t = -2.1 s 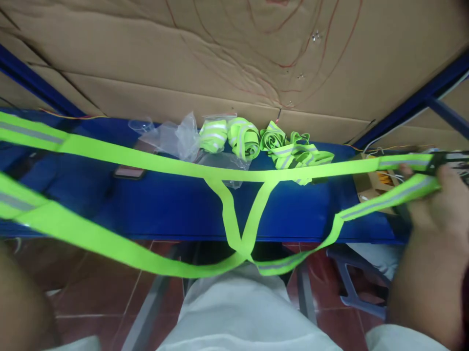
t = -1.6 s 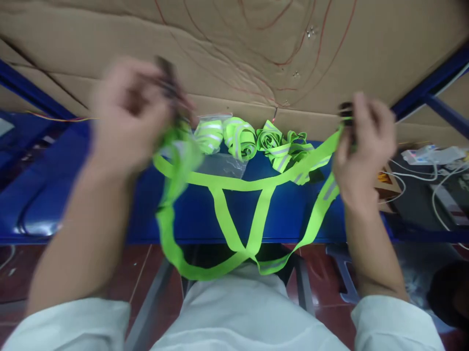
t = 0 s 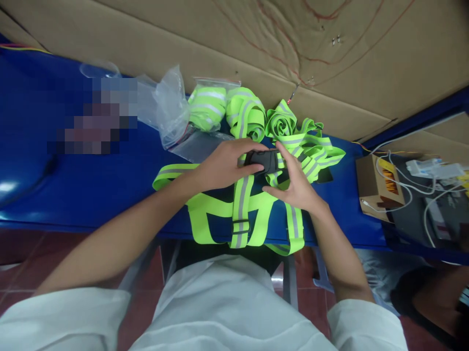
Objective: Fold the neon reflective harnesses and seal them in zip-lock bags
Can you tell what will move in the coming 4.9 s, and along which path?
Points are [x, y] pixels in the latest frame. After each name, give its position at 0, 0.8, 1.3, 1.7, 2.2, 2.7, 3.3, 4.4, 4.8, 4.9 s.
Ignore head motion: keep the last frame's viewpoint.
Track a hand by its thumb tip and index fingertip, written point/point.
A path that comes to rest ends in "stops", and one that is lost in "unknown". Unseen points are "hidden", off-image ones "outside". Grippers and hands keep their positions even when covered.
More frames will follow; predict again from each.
neon reflective harness: [242, 203] [256, 201] [253, 198] [255, 199] [259, 201] [329, 164] hidden [254, 193] [255, 194] [254, 197]
left hand: [264, 167]/[268, 151] [280, 183]/[270, 142] [271, 161]/[268, 173] [280, 174]/[277, 183] [282, 193]/[287, 169] [348, 230]/[344, 205] [375, 219]/[389, 186] [275, 211]/[276, 208] [271, 211]/[277, 212] [268, 213]/[276, 215]
right hand: [263, 189]/[274, 142] [293, 168]/[287, 160] [281, 175]/[280, 167] [288, 157]/[281, 161] [279, 175]/[281, 143] unknown

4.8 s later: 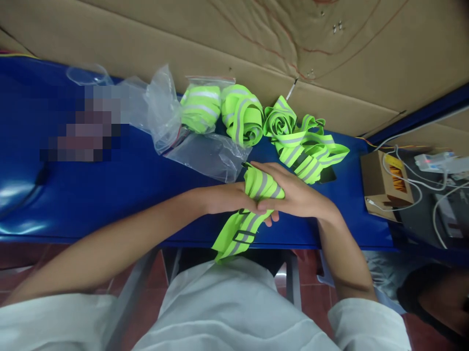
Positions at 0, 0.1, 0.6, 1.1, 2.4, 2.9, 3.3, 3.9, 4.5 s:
neon reflective harness: [253, 200] [252, 203] [261, 188] [250, 197] [255, 194] [275, 195] [278, 195] [317, 185] [301, 171]
left hand: [270, 218]/[276, 218] [267, 220]/[275, 222] [273, 216]/[282, 213] [273, 210]/[275, 217] [268, 218]/[278, 208] [276, 201]/[277, 204] [272, 220]/[279, 207] [221, 268]/[229, 258] [192, 206]/[193, 211]
right hand: [256, 206]/[248, 167] [254, 210]/[245, 170] [274, 166]/[270, 169] [263, 188]/[251, 169] [254, 194]/[255, 163] [299, 161]/[290, 146] [293, 156]/[292, 146] [359, 127]/[335, 119] [336, 134]/[344, 125]

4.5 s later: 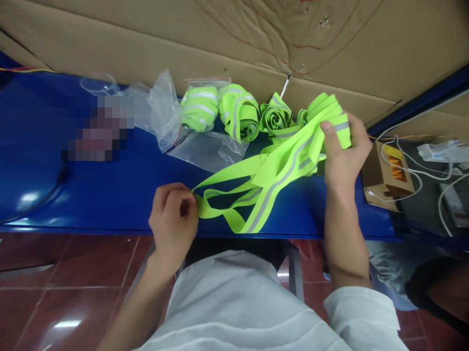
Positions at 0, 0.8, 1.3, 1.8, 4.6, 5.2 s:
neon reflective harness: [293, 161] [337, 124] [322, 123] [326, 118] hidden [271, 147]
left hand: [193, 198]/[194, 203] [224, 202]/[210, 177] [228, 201]/[231, 178] [272, 203]/[262, 185] [273, 244]/[254, 87] [284, 183]/[292, 173]
right hand: [324, 124]/[333, 115] [358, 88]/[403, 59] unknown

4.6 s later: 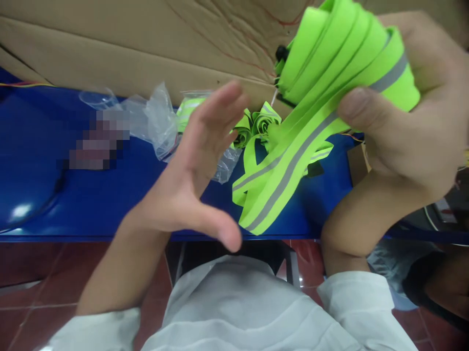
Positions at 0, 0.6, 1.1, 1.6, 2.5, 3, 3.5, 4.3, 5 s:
neon reflective harness: hidden [259, 151] [228, 167] [232, 153] [219, 149] [231, 141] [252, 176] [248, 165] [239, 176]
left hand: [257, 234]/[239, 100] [273, 184]/[281, 175] [244, 170]/[235, 175] [246, 167]/[248, 158] [244, 165]/[239, 168] [244, 167]/[242, 168] [249, 209]/[265, 170] [249, 159]/[246, 155] [165, 148]/[149, 142]

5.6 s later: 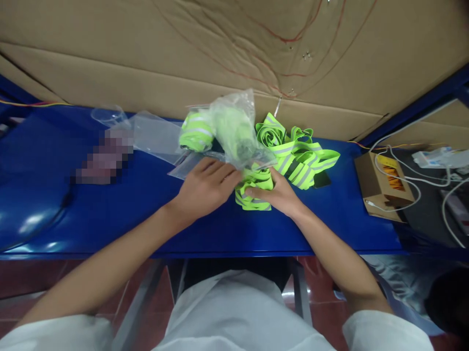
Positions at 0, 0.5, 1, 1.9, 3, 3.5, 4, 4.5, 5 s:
neon reflective harness: [255, 190] [251, 187] [259, 175] [257, 182] [246, 168] [238, 174] [238, 171] [234, 171] [216, 177]
crumpled clear zip-lock bag: [236, 130] [234, 128] [230, 139] [251, 178] [219, 130] [203, 133] [196, 144] [203, 157] [208, 172]
flat clear zip-lock bag: [187, 167] [187, 167] [187, 167] [187, 167] [189, 179] [178, 181] [207, 192] [222, 205] [238, 218]
left hand: [235, 179]/[238, 180] [235, 174]/[229, 145] [249, 184]/[241, 162] [252, 190]/[249, 173] [241, 174]/[247, 162] [243, 182]/[247, 167] [247, 179]/[254, 170] [250, 184]/[259, 180] [257, 198]/[256, 217]
right hand: [245, 191]/[250, 168] [243, 189]/[251, 169] [249, 181]/[267, 158] [244, 191]/[257, 162] [245, 179]/[248, 173] [242, 188]/[248, 175] [246, 178]/[255, 165] [239, 187]/[258, 168] [253, 207]/[242, 168]

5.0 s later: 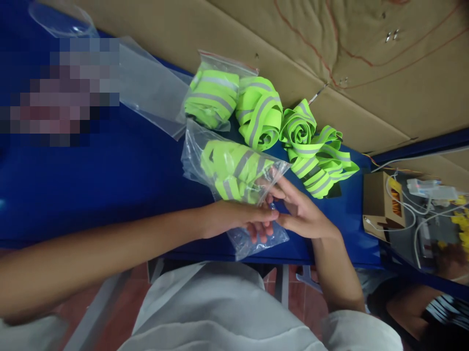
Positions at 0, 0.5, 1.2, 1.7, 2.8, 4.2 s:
neon reflective harness: [234, 171] [240, 173] [247, 173] [245, 173] [240, 174] [239, 187]
crumpled clear zip-lock bag: [231, 166] [240, 175] [247, 173] [245, 173] [245, 175] [240, 176]
smartphone with pink screen: [53, 107] [53, 107] [47, 101] [60, 102] [117, 160] [117, 160]
left hand: [288, 213]/[274, 228] [270, 220]/[251, 229] [70, 117]/[54, 108] [93, 128]/outside [210, 210]/[200, 174] [224, 129]/[238, 142]
right hand: [274, 217]/[272, 169] [277, 176]/[277, 182] [277, 180]/[275, 184] [275, 181]/[272, 185] [269, 196]/[262, 173] [283, 192]/[279, 181]

